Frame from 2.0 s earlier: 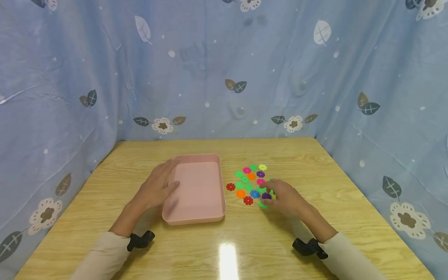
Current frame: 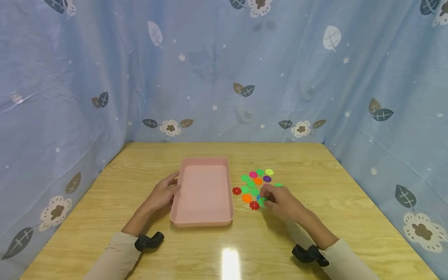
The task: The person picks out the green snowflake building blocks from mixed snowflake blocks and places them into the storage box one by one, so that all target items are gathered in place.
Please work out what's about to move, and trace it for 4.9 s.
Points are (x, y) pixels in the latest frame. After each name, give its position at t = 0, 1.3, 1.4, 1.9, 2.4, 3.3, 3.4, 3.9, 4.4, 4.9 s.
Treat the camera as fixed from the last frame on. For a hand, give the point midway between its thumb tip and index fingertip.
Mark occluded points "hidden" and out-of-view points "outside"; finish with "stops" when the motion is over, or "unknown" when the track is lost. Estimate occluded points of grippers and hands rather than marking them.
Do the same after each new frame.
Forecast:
green snowflake block: (262, 202) (241, 186) (239, 186) (229, 184) (219, 184) (210, 189) (208, 190) (205, 190) (200, 190) (197, 199)
right hand: (265, 202) (243, 186) (241, 185) (230, 183) (222, 184) (212, 188) (211, 188) (207, 188) (201, 189) (197, 198)

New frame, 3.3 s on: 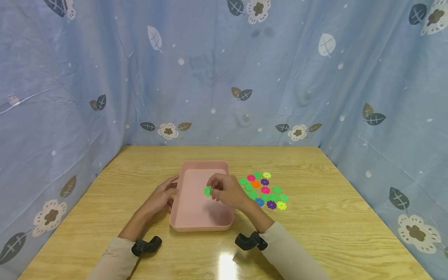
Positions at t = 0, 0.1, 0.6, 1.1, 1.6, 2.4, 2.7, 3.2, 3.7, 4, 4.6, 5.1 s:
green snowflake block: (209, 191) (207, 192) (204, 192) (198, 193) (195, 202) (184, 205) (182, 205) (182, 205) (182, 208) (181, 211) stops
right hand: (210, 190) (209, 191) (205, 190) (199, 192) (195, 201) (186, 205) (185, 205) (185, 205) (184, 209) (183, 212) (184, 210) (193, 207)

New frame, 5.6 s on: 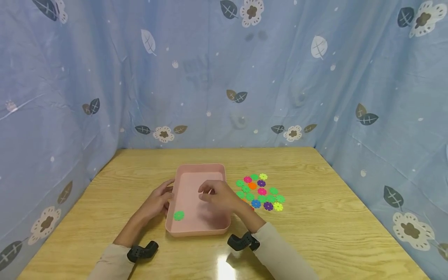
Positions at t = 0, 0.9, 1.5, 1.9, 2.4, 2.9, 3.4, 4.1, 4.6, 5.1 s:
green snowflake block: (246, 189) hidden hidden hidden (244, 187) (244, 186) (241, 183) (234, 176) (227, 180) (217, 184)
right hand: (200, 196) (232, 179) (239, 182) (244, 187) (246, 190) (247, 189) (242, 183) (235, 176) (228, 178) (219, 183)

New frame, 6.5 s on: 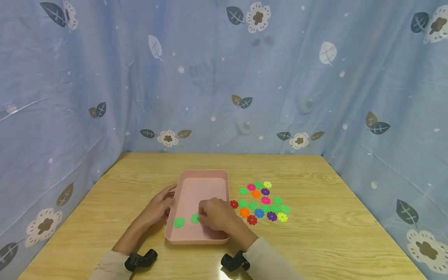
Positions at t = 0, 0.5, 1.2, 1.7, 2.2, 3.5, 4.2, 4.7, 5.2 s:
right hand: (201, 218) (200, 222) (200, 223) (200, 223) (201, 217) (233, 185) (237, 191) (243, 191) (243, 193)

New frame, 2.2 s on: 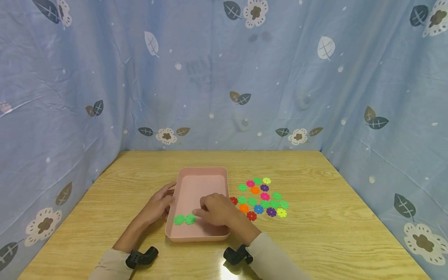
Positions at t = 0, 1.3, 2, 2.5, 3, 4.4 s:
right hand: (201, 214) (232, 182) (236, 187) (243, 187) (243, 190) (239, 180)

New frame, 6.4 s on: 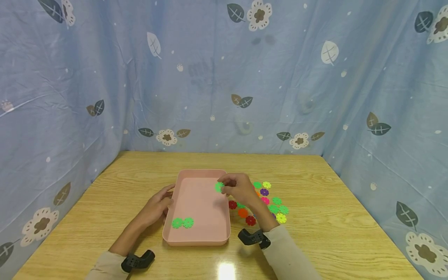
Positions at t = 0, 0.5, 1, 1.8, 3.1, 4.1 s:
green snowflake block: (219, 187) (215, 191) (210, 195) (202, 209) (200, 222) (199, 222)
right hand: (221, 186) (216, 191) (211, 196) (205, 210) (202, 225) (200, 222)

